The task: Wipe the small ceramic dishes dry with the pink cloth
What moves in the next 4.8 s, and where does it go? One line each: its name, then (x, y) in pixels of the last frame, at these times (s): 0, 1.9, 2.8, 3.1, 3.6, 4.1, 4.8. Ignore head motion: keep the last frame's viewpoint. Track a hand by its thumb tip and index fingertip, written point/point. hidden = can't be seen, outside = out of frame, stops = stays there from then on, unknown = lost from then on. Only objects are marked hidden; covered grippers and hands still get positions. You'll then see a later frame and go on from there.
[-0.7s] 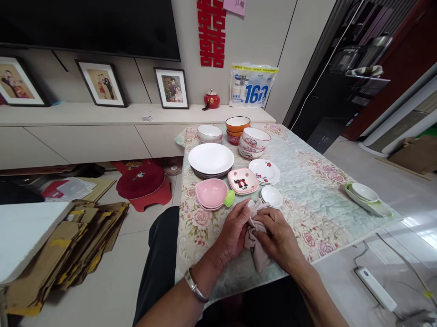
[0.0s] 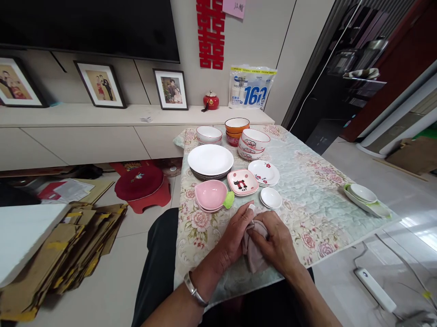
small white ceramic dish: (251, 210) (250, 212) (249, 215) (258, 218) (257, 216) (256, 219) (255, 225)
pink cloth: (254, 247) (260, 249) (254, 251) (268, 250) (268, 236) (258, 241) (261, 246)
left hand: (255, 211)/(257, 202) (258, 212)/(256, 205) (245, 203)/(256, 207) (252, 208)/(258, 215) (263, 221)/(258, 220) (267, 229)/(269, 227) (268, 232)/(261, 232)
right hand: (253, 228)/(252, 225) (257, 231)/(256, 227) (253, 236)/(249, 230) (265, 228)/(263, 225) (270, 219)/(267, 208) (259, 223)/(251, 217) (266, 216)/(257, 211)

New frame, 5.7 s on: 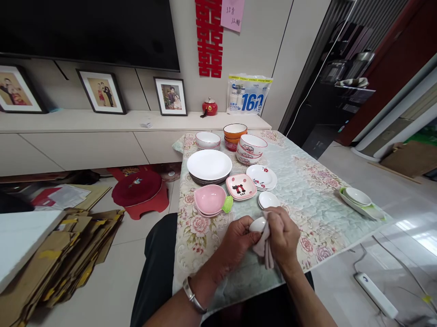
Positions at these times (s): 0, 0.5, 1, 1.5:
left hand: (267, 234)/(258, 236) (271, 240)/(264, 242) (264, 232)/(260, 231) (264, 227)/(259, 228)
right hand: (271, 214)/(263, 215) (264, 216)/(260, 220) (272, 209)/(263, 206) (259, 220)/(250, 208)

